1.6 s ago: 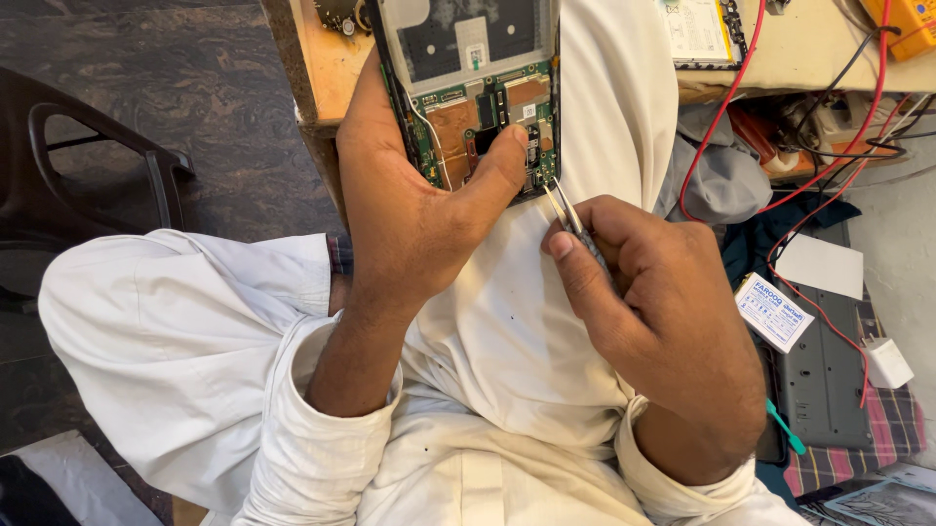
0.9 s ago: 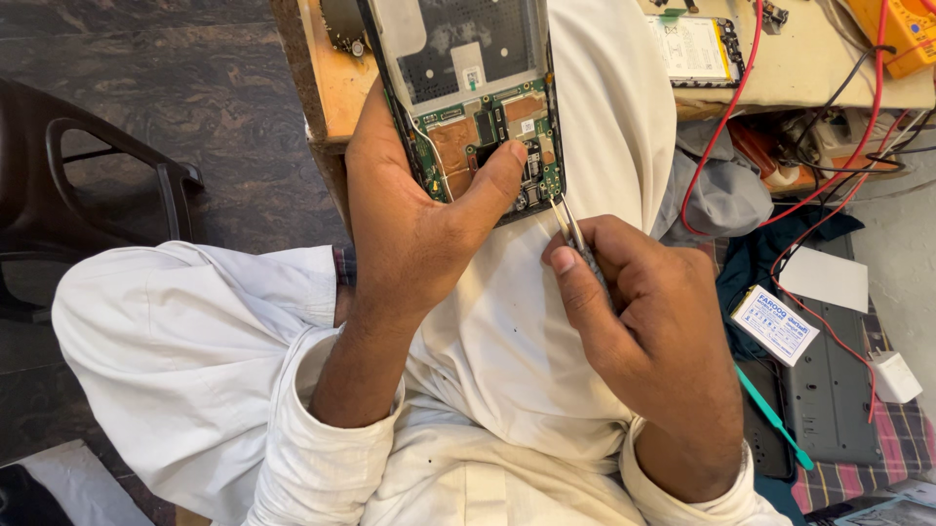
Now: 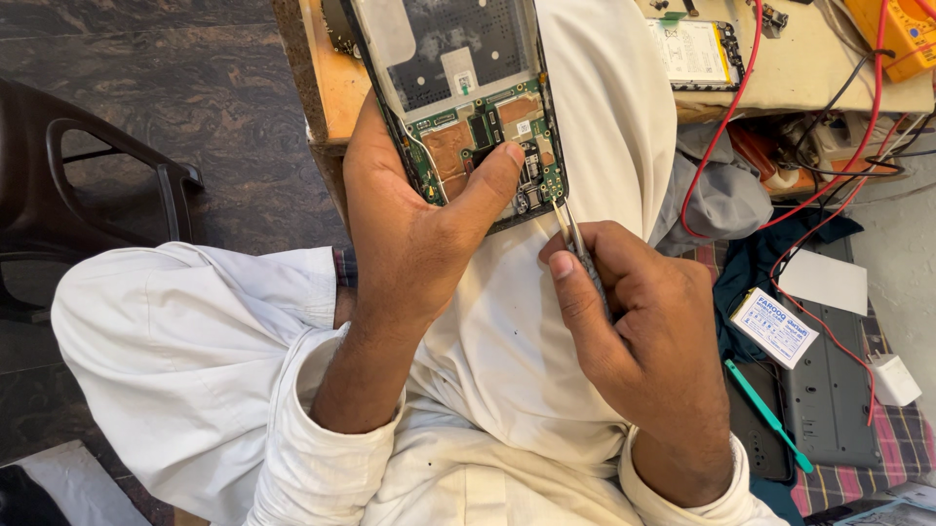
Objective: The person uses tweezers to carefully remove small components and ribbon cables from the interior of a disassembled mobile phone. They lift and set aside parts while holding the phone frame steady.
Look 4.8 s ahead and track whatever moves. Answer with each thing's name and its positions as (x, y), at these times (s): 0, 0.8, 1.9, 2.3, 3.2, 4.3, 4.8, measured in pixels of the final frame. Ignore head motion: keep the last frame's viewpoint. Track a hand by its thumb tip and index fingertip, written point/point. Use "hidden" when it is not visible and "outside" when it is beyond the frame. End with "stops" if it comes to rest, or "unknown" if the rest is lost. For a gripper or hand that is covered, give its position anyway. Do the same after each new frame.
disassembled mobile phone: (456, 66) (450, 66) (496, 85) (493, 80) (483, 73) stops
metal tweezers: (584, 256) (582, 257) (587, 204) (581, 205) (574, 203) (568, 205) (564, 205)
left hand: (510, 148)/(475, 102) (509, 150)/(472, 100) (538, 177)/(493, 110) (541, 173)/(488, 112) (539, 173)/(481, 106) (536, 171)/(485, 118) (533, 169)/(483, 123)
right hand: (561, 253)/(558, 258) (560, 255)/(555, 260) (569, 218)/(560, 257) (563, 212)/(562, 216) (560, 207)/(576, 194) (552, 209)/(569, 198) (546, 208)/(564, 197)

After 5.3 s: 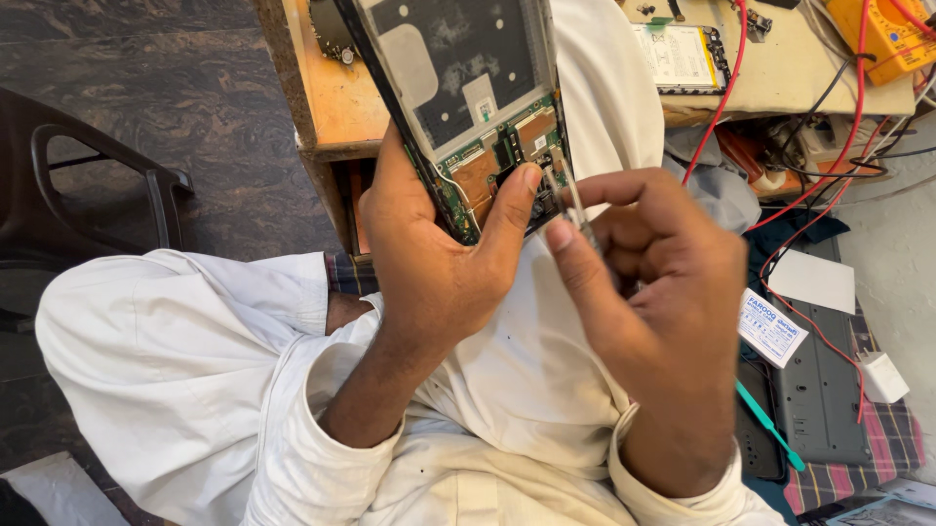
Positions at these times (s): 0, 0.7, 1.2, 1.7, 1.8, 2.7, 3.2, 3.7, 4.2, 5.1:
disassembled mobile phone: (464, 73) (472, 73) (464, 78) (405, 160) (393, 216) (373, 329) (367, 334) (386, 313) (391, 331) (398, 311)
metal tweezers: (579, 216) (630, 195) (600, 173) (599, 211) (614, 233) (584, 315) (582, 315) (581, 313) (607, 325) (578, 315)
left hand: (528, 170)/(476, 121) (534, 169)/(478, 89) (534, 167)/(454, 88) (540, 275)/(428, 120) (543, 338)/(418, 141) (339, 300)/(456, 240) (498, 452)/(457, 259) (597, 498)/(427, 222) outside/(437, 230) (589, 523)/(439, 232)
right hand: (560, 225)/(577, 198) (588, 190)/(597, 145) (578, 176)/(585, 140) (589, 229)/(580, 185) (605, 258)/(585, 216) (599, 332)/(563, 301) (593, 328)/(548, 288) (602, 339)/(546, 296) (627, 350)/(592, 298) (583, 343)/(582, 303)

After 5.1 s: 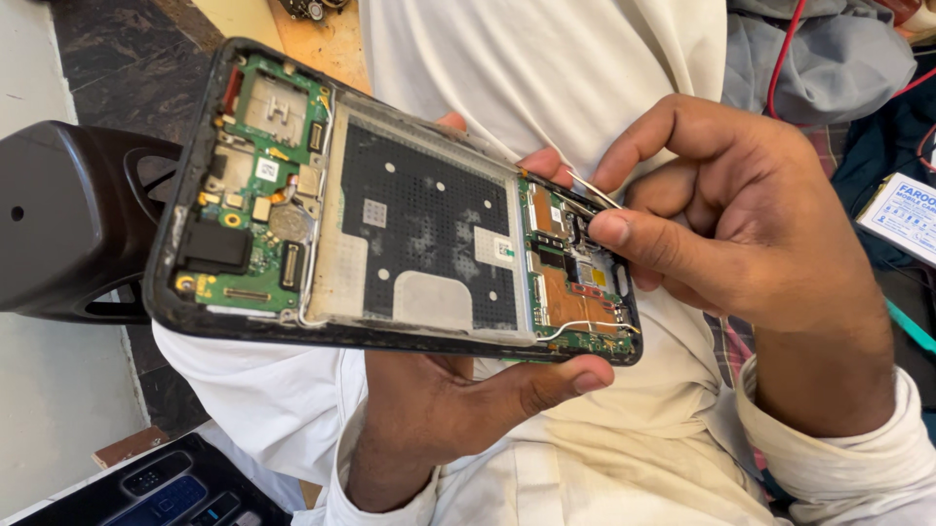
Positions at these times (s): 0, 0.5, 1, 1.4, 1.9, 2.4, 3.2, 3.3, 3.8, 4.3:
metal tweezers: (603, 203) (629, 213) (614, 227) (588, 217) (581, 216) (617, 215) (640, 246) (637, 249) (611, 226) (619, 218)
left hand: (602, 377)/(446, 147) (614, 374)/(451, 124) (601, 385)/(449, 147) (603, 386)/(444, 147) (596, 387)/(444, 161) (602, 401)/(472, 168) (583, 396)/(449, 175) (584, 400)/(448, 175) (586, 399)/(453, 170) (599, 393)/(462, 166)
right hand: (609, 229)/(607, 191) (643, 231)/(617, 207) (623, 244)/(604, 207) (602, 241)/(593, 205) (598, 239)/(586, 200) (625, 238)/(607, 187) (626, 265)/(593, 194) (621, 263)/(588, 195) (628, 245)/(592, 189) (645, 240)/(605, 179)

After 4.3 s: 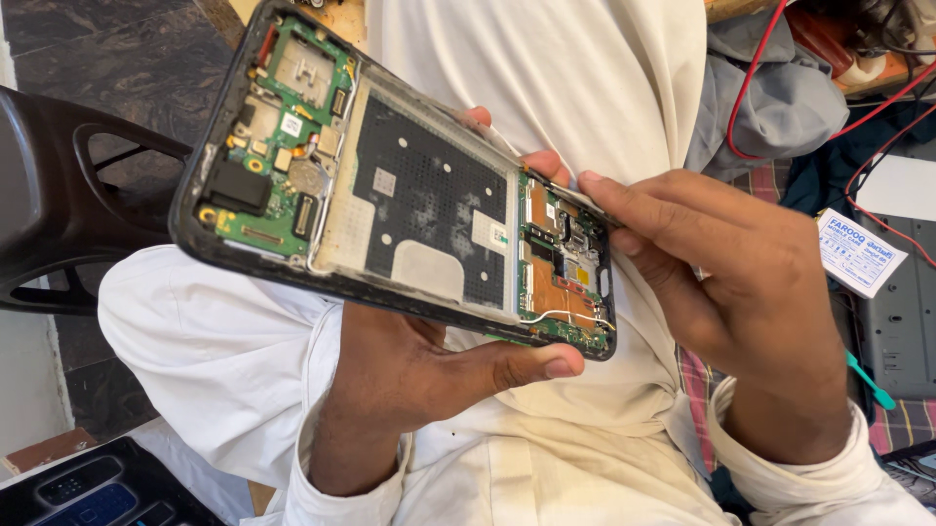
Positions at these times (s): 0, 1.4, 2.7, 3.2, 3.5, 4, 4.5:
disassembled mobile phone: (412, 194) (426, 191) (424, 190) (429, 192) (427, 193) (432, 182) (442, 184)
metal tweezers: (600, 209) (645, 242) (636, 275) (628, 257) (627, 249) (644, 211) (635, 208)
left hand: (577, 364)/(462, 145) (598, 381)/(473, 145) (581, 379)/(486, 169) (591, 381)/(471, 136) (582, 378)/(464, 141) (573, 377)/(449, 120) (575, 384)/(459, 117)
right hand: (620, 232)/(590, 170) (652, 267)/(634, 204) (622, 286)/(614, 221) (629, 279)/(621, 223) (638, 274)/(619, 219) (682, 242)/(646, 188) (665, 240)/(637, 193)

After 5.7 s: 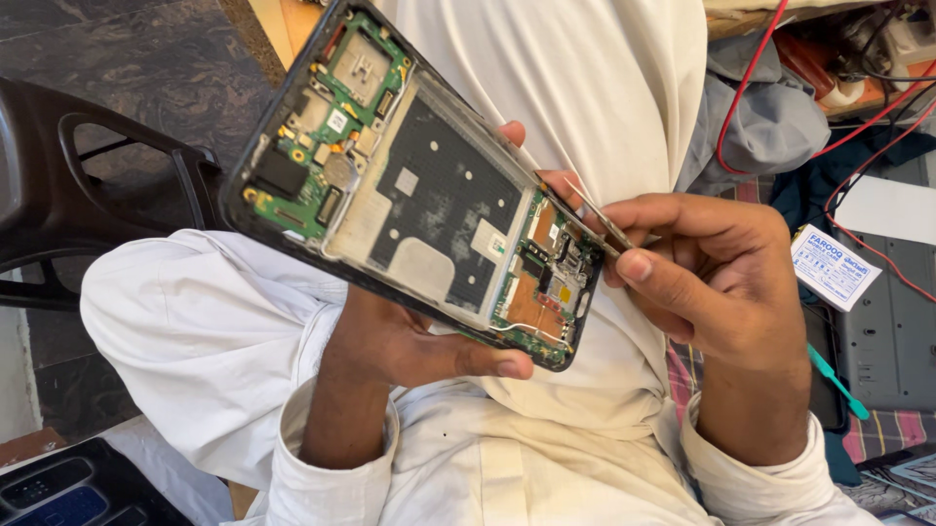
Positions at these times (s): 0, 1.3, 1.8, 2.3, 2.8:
disassembled mobile phone: (430, 197) (440, 191) (442, 186) stops
metal tweezers: (608, 231) (604, 226) (604, 226) (603, 217) (598, 207)
left hand: (526, 375)/(448, 140) (546, 385)/(555, 212) (548, 374)/(493, 144) (549, 373)/(469, 134) (555, 375)/(465, 131)
right hand: (633, 260)/(607, 214) (617, 248)/(616, 201) (618, 233)/(614, 206) (615, 229)/(616, 193) (620, 205)/(616, 185)

